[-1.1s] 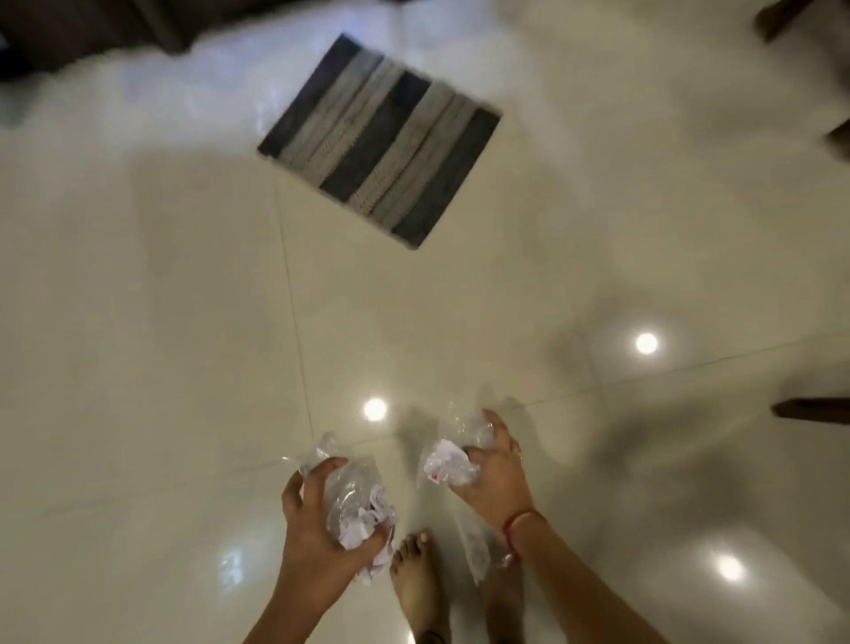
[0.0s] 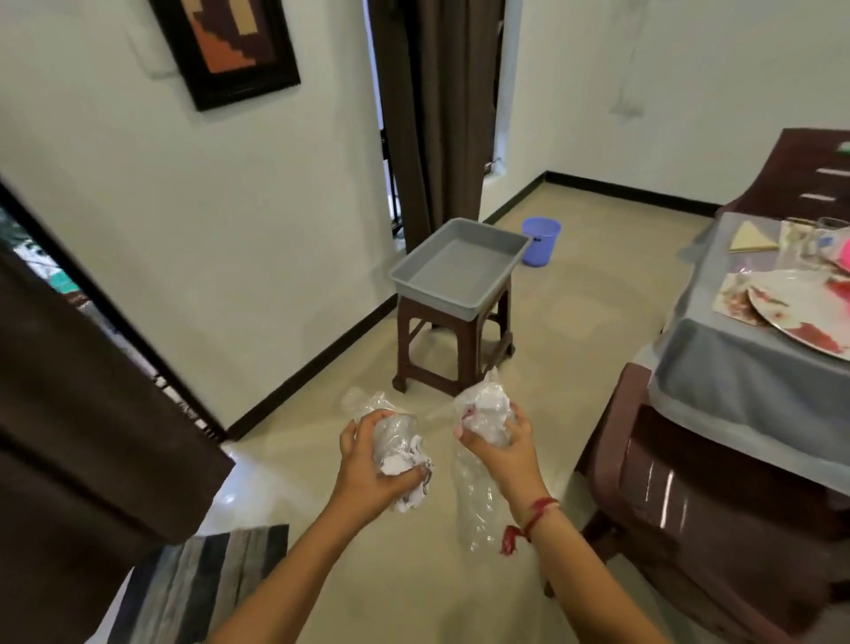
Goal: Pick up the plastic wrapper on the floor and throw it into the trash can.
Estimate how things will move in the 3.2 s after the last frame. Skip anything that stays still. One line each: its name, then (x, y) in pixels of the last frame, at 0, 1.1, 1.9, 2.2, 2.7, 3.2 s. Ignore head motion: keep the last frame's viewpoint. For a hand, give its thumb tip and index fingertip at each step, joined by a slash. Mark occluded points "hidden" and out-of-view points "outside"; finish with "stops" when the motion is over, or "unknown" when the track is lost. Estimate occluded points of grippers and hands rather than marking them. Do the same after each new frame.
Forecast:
clear plastic wrapper bunched with crumpled white paper: (397, 451) (569, 194) (574, 156) (560, 155) (544, 186) (545, 214)
long clear plastic wrapper with red-marked white paper wad: (485, 425) (618, 193) (608, 146) (589, 149) (563, 185) (548, 210)
left hand: (430, 470)/(393, 412) (583, 197)/(568, 183) (583, 154)/(567, 152) (569, 150)/(552, 155) (551, 181)/(536, 188) (550, 211)/(531, 213)
right hand: (457, 432)/(500, 397) (605, 185)/(619, 192) (601, 144)/(605, 150) (583, 146)/(585, 155) (558, 183)/(560, 190) (546, 207)/(546, 215)

